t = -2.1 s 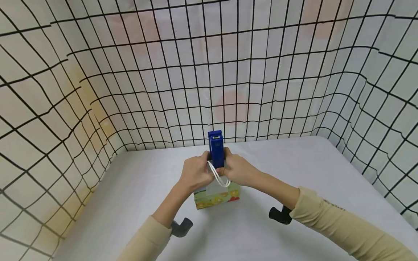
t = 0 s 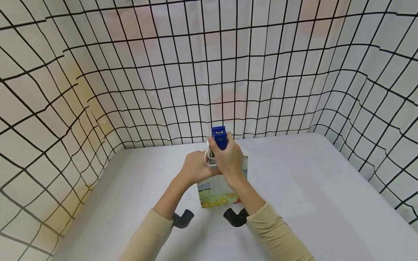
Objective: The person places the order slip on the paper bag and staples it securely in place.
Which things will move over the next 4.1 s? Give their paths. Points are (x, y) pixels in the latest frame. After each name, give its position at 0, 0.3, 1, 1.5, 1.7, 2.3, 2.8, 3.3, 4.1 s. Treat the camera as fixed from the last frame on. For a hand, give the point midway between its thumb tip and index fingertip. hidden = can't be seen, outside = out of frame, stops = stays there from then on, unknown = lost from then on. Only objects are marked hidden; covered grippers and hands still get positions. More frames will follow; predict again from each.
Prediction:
blue stapler: (220, 142) (218, 145) (231, 143) (241, 133) (246, 132) (270, 141) (277, 156) (282, 174) (285, 194)
left hand: (223, 166) (225, 162) (221, 162) (216, 162) (215, 160) (213, 159) (208, 155) (202, 158) (189, 169)
right hand: (217, 140) (217, 137) (238, 127) (255, 118) (265, 115) (291, 128) (296, 148) (293, 171) (290, 193)

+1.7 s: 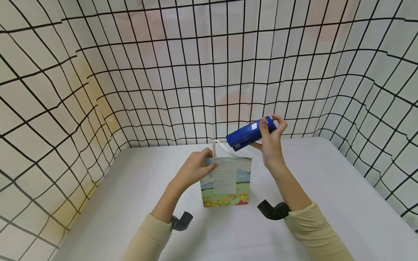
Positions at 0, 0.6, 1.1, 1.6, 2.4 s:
blue stapler: (251, 133) (274, 143) (281, 158) (286, 176) (288, 197)
left hand: (219, 161) (218, 159) (212, 155) (206, 158) (194, 169)
right hand: (270, 117) (296, 131) (301, 151) (297, 174) (294, 196)

